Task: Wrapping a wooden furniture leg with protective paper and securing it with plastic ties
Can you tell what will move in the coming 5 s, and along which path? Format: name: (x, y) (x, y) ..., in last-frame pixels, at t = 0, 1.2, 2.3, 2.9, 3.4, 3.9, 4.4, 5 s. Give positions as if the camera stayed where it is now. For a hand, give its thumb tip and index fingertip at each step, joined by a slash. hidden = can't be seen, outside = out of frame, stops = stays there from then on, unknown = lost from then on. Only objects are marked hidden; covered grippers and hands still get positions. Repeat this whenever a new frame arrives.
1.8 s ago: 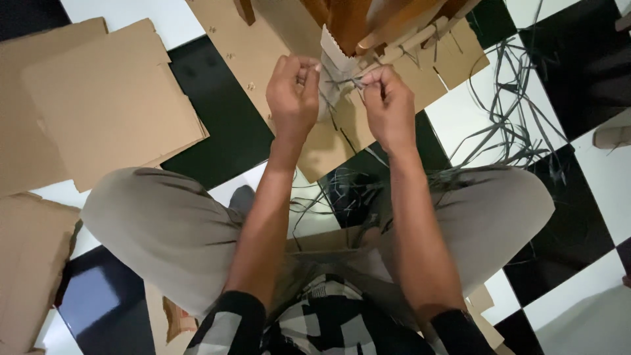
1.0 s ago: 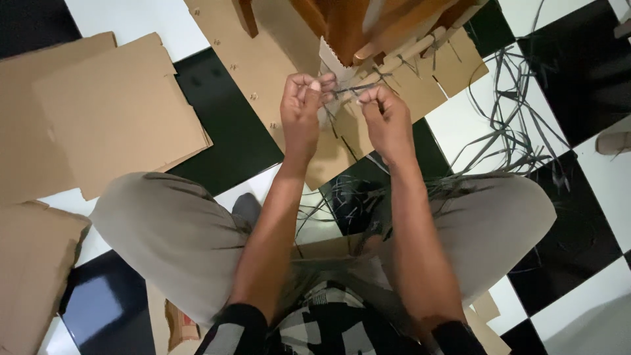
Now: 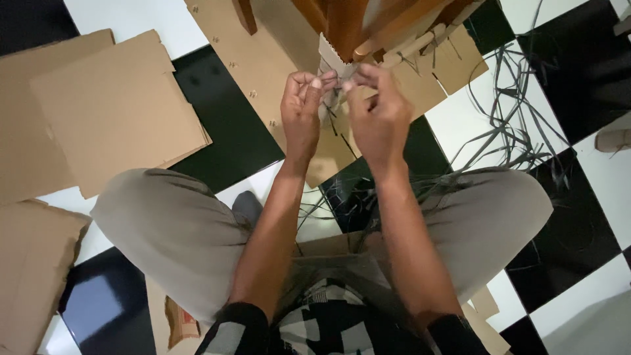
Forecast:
left hand: (318, 84)/(317, 81) (312, 73)/(315, 74) (333, 85)/(337, 81) (334, 82)/(336, 83) (332, 81)/(338, 79) (332, 82)/(338, 83) (333, 82)/(336, 78) (334, 87)/(335, 81)
right hand: (352, 82)/(363, 69) (353, 98)/(360, 100) (342, 83)/(339, 81) (343, 85)/(344, 87) (349, 83)/(342, 77) (341, 91)/(337, 82) (343, 90)/(342, 84) (344, 92)/(342, 85)

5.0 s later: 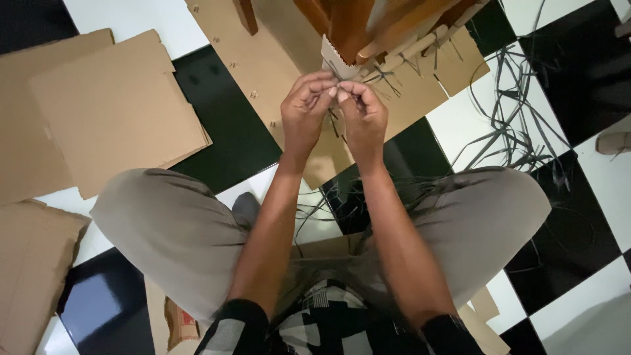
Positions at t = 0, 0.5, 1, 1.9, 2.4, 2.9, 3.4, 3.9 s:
dark plastic tie: (337, 86) (341, 89) (347, 90) (350, 90) (352, 89) (348, 89) (341, 74) (341, 74)
thin plastic tie strip: hidden hidden hidden hidden hidden hidden (332, 124) (313, 149)
left hand: (335, 88)/(335, 82) (328, 82)/(331, 78) (329, 79)/(331, 75) (338, 92)/(335, 89) (338, 91)/(337, 91) (337, 90)/(335, 90) (327, 104)/(328, 102) (299, 137)/(296, 138)
right hand: (344, 94)/(342, 86) (353, 95)/(353, 91) (356, 101)/(358, 107) (354, 110)/(351, 117) (347, 114)/(343, 121) (341, 121)/(337, 126) (330, 136)/(329, 143) (332, 157)/(331, 159)

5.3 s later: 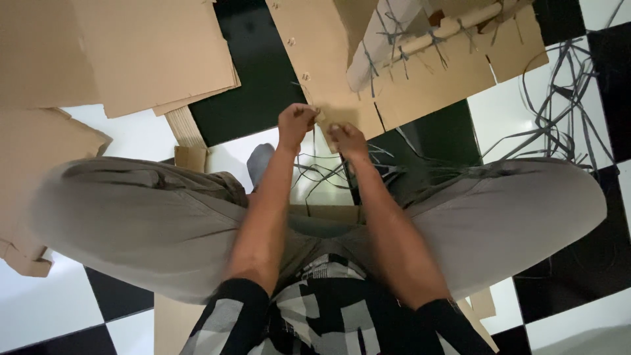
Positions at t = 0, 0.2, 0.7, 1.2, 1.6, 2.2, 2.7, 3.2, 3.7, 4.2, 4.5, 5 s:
thin plastic tie strip: (321, 120) (321, 116) (329, 113) (347, 120) (347, 118) (419, 123) (375, 116) (370, 114) (365, 117) (361, 109) (358, 114) (357, 122)
left hand: (315, 111)/(313, 111) (321, 106)/(318, 104) (319, 100)/(316, 97) (342, 107)/(338, 104) (337, 108)/(336, 105) (352, 75)/(348, 73) (359, 79)/(360, 83) (349, 80)/(351, 83) (345, 87)/(351, 89) (344, 94)/(340, 102) (343, 108)/(338, 108) (349, 116)/(350, 121)
right hand: (335, 126)/(332, 127) (326, 122)/(320, 120) (337, 120)/(340, 129) (357, 131)/(356, 124) (355, 129)/(358, 129) (429, 130)/(421, 127) (395, 120)/(394, 117) (374, 105)/(373, 108) (369, 112)/(371, 114) (375, 114)/(371, 114) (377, 121)/(371, 118) (367, 121)/(368, 126)

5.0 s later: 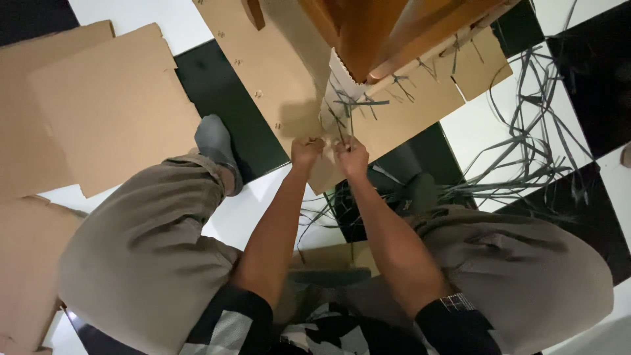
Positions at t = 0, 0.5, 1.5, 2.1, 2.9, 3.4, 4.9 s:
right hand: (338, 142)/(340, 146) (332, 152)/(330, 154) (327, 159)/(323, 162) (331, 140)/(335, 143) (325, 144)/(327, 145) (322, 142)/(326, 150) (329, 148)/(331, 149)

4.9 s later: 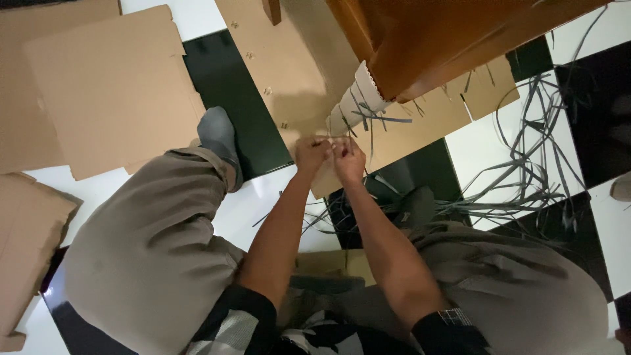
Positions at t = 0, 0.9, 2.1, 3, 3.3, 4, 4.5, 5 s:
left hand: (329, 143)/(326, 145) (319, 123)/(317, 135) (333, 152)/(330, 156) (329, 150)/(328, 149) (333, 143)/(329, 147) (335, 137)/(335, 140) (336, 142)/(336, 145) (335, 142)/(335, 143)

